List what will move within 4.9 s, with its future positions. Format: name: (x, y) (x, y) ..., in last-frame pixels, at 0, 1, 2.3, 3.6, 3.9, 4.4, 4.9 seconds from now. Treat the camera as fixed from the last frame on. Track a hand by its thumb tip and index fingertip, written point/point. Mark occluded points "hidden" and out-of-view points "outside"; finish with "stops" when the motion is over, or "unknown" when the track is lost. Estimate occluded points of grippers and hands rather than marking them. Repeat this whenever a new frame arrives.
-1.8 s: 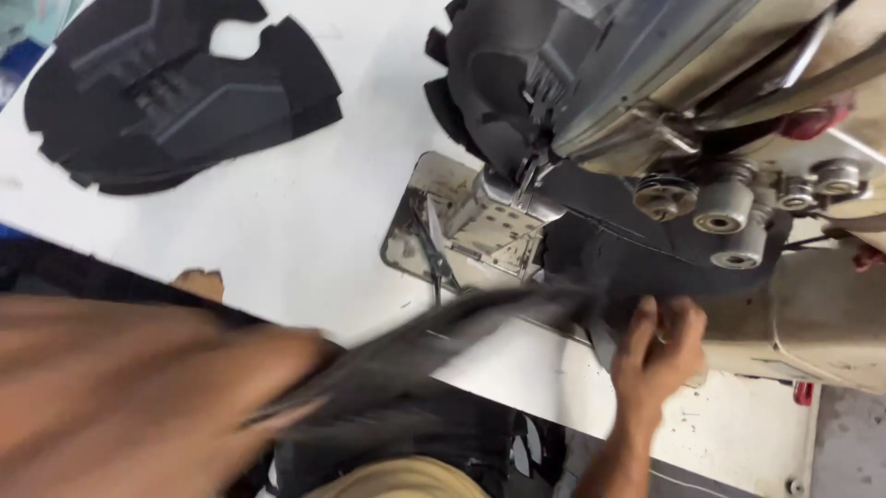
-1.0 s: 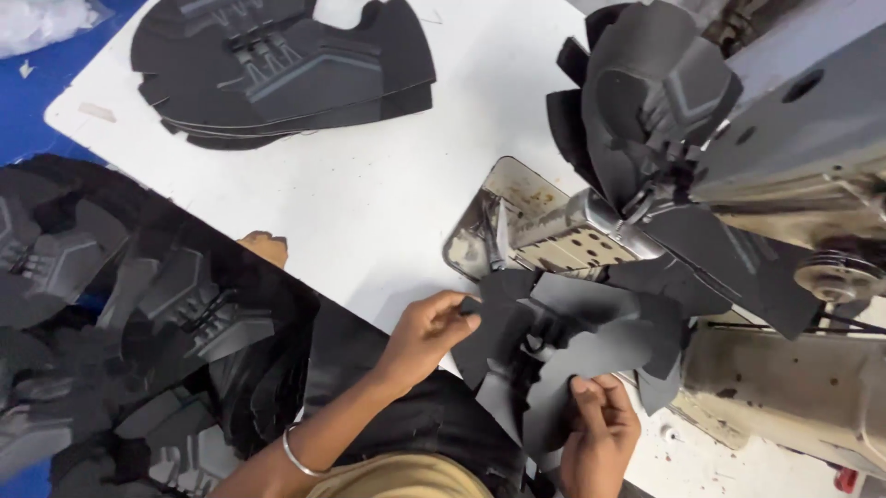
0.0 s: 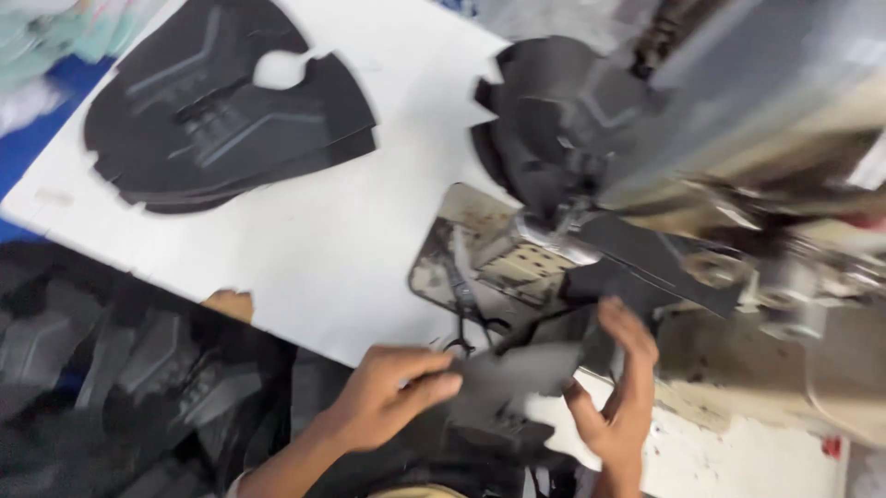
black shoe upper with grey panels: (512, 401) (580, 493) (565, 466) (579, 490) outside (545, 456) (548, 372)
grey curved toe strip: (505, 373) (502, 426) (461, 410) (502, 445) (487, 446) (475, 406) (485, 342)
left hand: (456, 384)/(452, 367) (439, 430)/(441, 412) (469, 398)/(477, 396) (457, 444)/(454, 416) (457, 429)/(459, 428) (478, 402)/(509, 377) (482, 345)/(512, 326)
right hand: (561, 379)/(580, 331) (601, 438)/(597, 430) (597, 415)/(581, 398) (598, 464)/(591, 420) (575, 442)/(581, 440) (551, 394)/(550, 387) (558, 335)/(551, 322)

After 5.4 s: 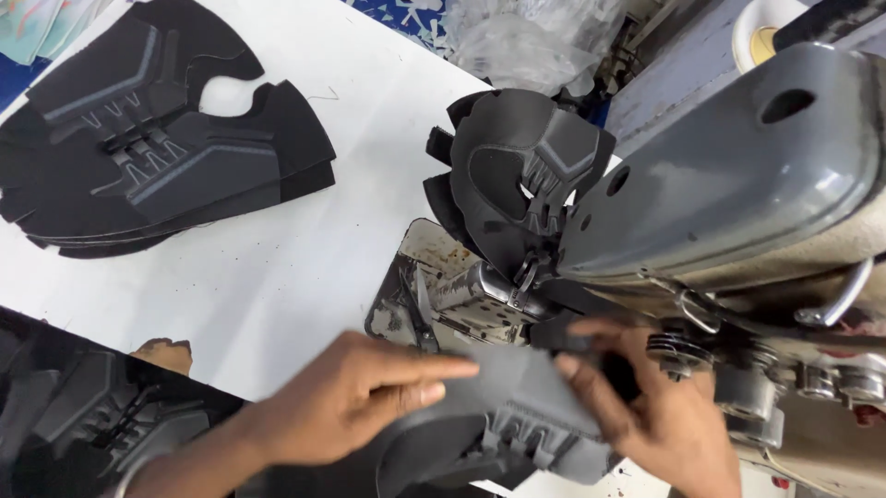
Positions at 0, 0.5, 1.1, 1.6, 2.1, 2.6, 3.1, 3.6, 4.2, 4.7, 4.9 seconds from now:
black shoe upper with grey panels: (505, 440) (495, 373) (503, 376) (542, 356) (561, 340) (549, 323) (526, 294) (526, 294) (526, 294) (549, 308) (544, 306)
grey curved toe strip: (443, 390) (393, 327) (391, 343) (416, 362) (479, 383) (484, 382) (467, 355) (467, 355) (467, 355) (491, 362) (490, 360)
black shoe upper with toe strip: (519, 180) (519, 180) (519, 180) (519, 180) (519, 180) (519, 180) (442, 243) (391, 206) (427, 87) (457, 113) (457, 113)
black-handled scissors: (419, 318) hidden hidden hidden hidden hidden (421, 363) (416, 365) (406, 361) (403, 313) (403, 313)
left hand: (440, 392)/(477, 366) (449, 312)/(479, 298) (460, 303)/(485, 288) (473, 298)/(494, 273) (484, 311)/(489, 278) (480, 328)/(487, 295) (412, 307)/(386, 234) (373, 260)/(367, 253) (423, 224)/(401, 167) (476, 326)/(491, 302) (472, 333)/(485, 303)
right hand: (563, 368)/(576, 324) (561, 302)/(585, 275) (582, 297)/(591, 280) (452, 418)/(503, 359) (560, 427)/(522, 336) (578, 410)/(528, 329) (450, 425)/(478, 384) (418, 409)/(446, 358) (439, 409)/(460, 371) (548, 378)/(555, 308) (575, 373)/(539, 318)

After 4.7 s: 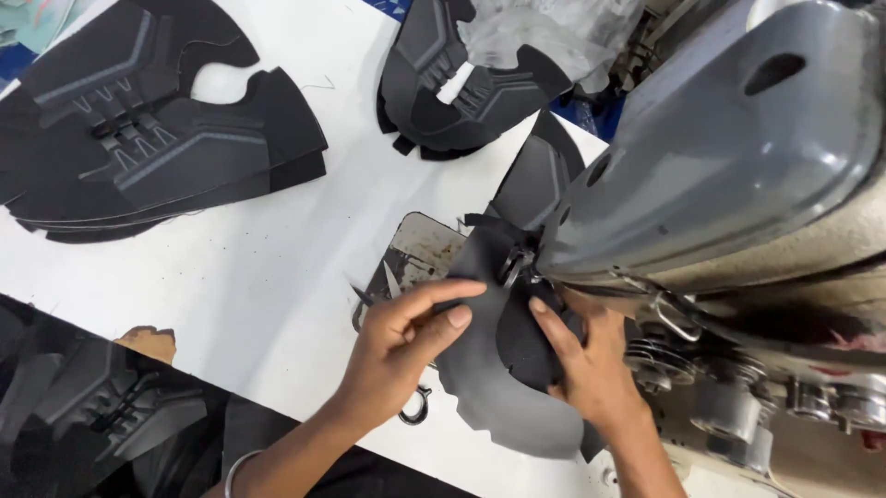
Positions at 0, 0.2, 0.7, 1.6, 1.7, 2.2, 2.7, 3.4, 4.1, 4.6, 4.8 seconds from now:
black shoe upper with grey panels: (537, 297) (532, 296) (526, 294) (539, 302) (539, 303) (546, 315) (540, 315) (532, 319) (532, 332) stops
grey curved toe strip: (478, 353) (476, 352) (479, 350) (494, 345) (494, 346) (493, 348) (504, 356) (484, 350) (479, 358) stops
left hand: (465, 317)/(482, 293) (461, 324)/(475, 294) (469, 317)/(475, 285) (475, 339)/(480, 293) (474, 339)/(478, 292) (473, 349)/(482, 292) (459, 349)/(474, 323) (455, 337)/(462, 319) (457, 350)/(465, 335) (450, 354)/(470, 319) (450, 350)/(468, 316)
right hand: (544, 372)/(550, 300) (571, 367)/(533, 310) (593, 375)/(519, 301) (581, 383)/(517, 305) (576, 380)/(519, 304) (565, 399)/(531, 310) (594, 392)/(547, 306) (528, 404)/(547, 306) (517, 421)/(544, 306) (496, 423)/(535, 313) (487, 421)/(532, 319)

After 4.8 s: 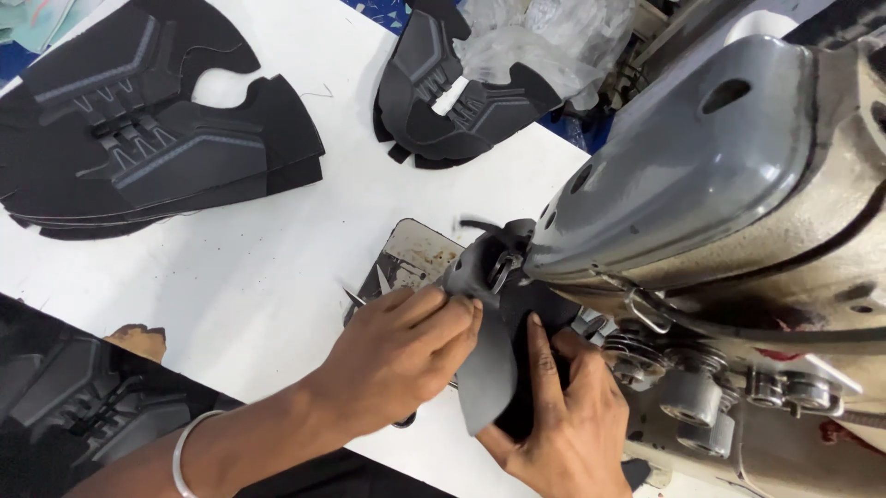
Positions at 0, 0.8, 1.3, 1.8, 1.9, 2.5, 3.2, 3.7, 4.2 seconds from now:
black shoe upper with grey panels: (537, 321) (540, 343) (525, 365) (523, 373) (520, 373) (519, 379) (526, 372) (533, 370) (526, 357)
grey curved toe strip: (487, 343) (479, 331) (470, 308) (478, 308) (474, 306) (478, 298) (471, 293) (481, 283) (476, 264)
left hand: (455, 343)/(474, 311) (451, 339)/(472, 307) (445, 327)/(472, 298) (456, 329)/(468, 313) (446, 332)/(465, 308) (436, 326)/(460, 304) (452, 322)/(471, 295) (453, 329)/(470, 300) (457, 308)/(470, 284)
right hand: (487, 416)/(535, 317) (443, 407)/(529, 321) (489, 382)/(529, 327) (498, 376)/(524, 328) (498, 375)/(523, 328) (495, 366)/(524, 321) (499, 401)/(527, 361) (492, 404)/(519, 361) (490, 389)/(521, 350)

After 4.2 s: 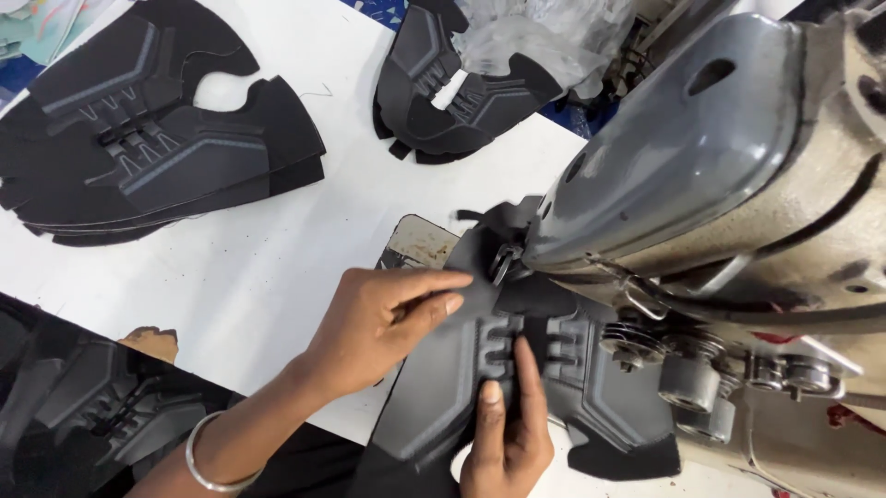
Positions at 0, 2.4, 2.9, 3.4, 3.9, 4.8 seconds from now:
black shoe upper with grey panels: (526, 353) (439, 176) (490, 196) (469, 206) stops
grey curved toe strip: (473, 263) (399, 102) (442, 210) (415, 190) stops
black-handled scissors: (400, 383) (400, 383) (400, 383) (400, 383) (400, 383) (431, 406)
grey curved toe strip: hidden hidden hidden (563, 354) (424, 400) (330, 436)
left hand: (455, 307)/(467, 283) (426, 174)/(409, 138) (410, 181)/(422, 183) (218, 288)/(217, 270) (422, 427)/(423, 417) (326, 393)/(341, 361)

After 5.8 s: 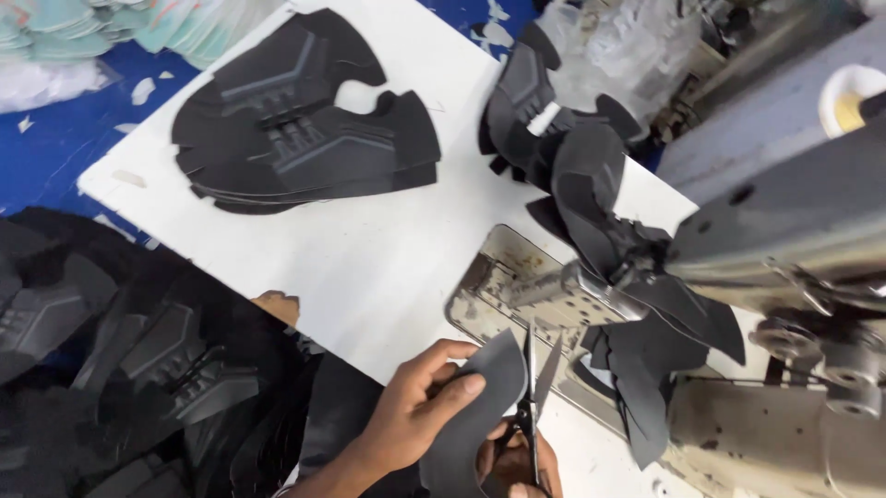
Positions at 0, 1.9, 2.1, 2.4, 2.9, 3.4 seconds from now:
black-handled scissors: (530, 412) hidden (501, 419) (503, 416) (508, 416) (515, 417)
grey curved toe strip: (460, 436) (483, 430) (474, 432) (474, 437) (470, 437) (452, 436)
left hand: (475, 381)/(481, 363) (484, 376)/(475, 378) (482, 380)/(475, 380) (486, 386)/(481, 388) (485, 387)/(477, 389) (477, 385)/(461, 382)

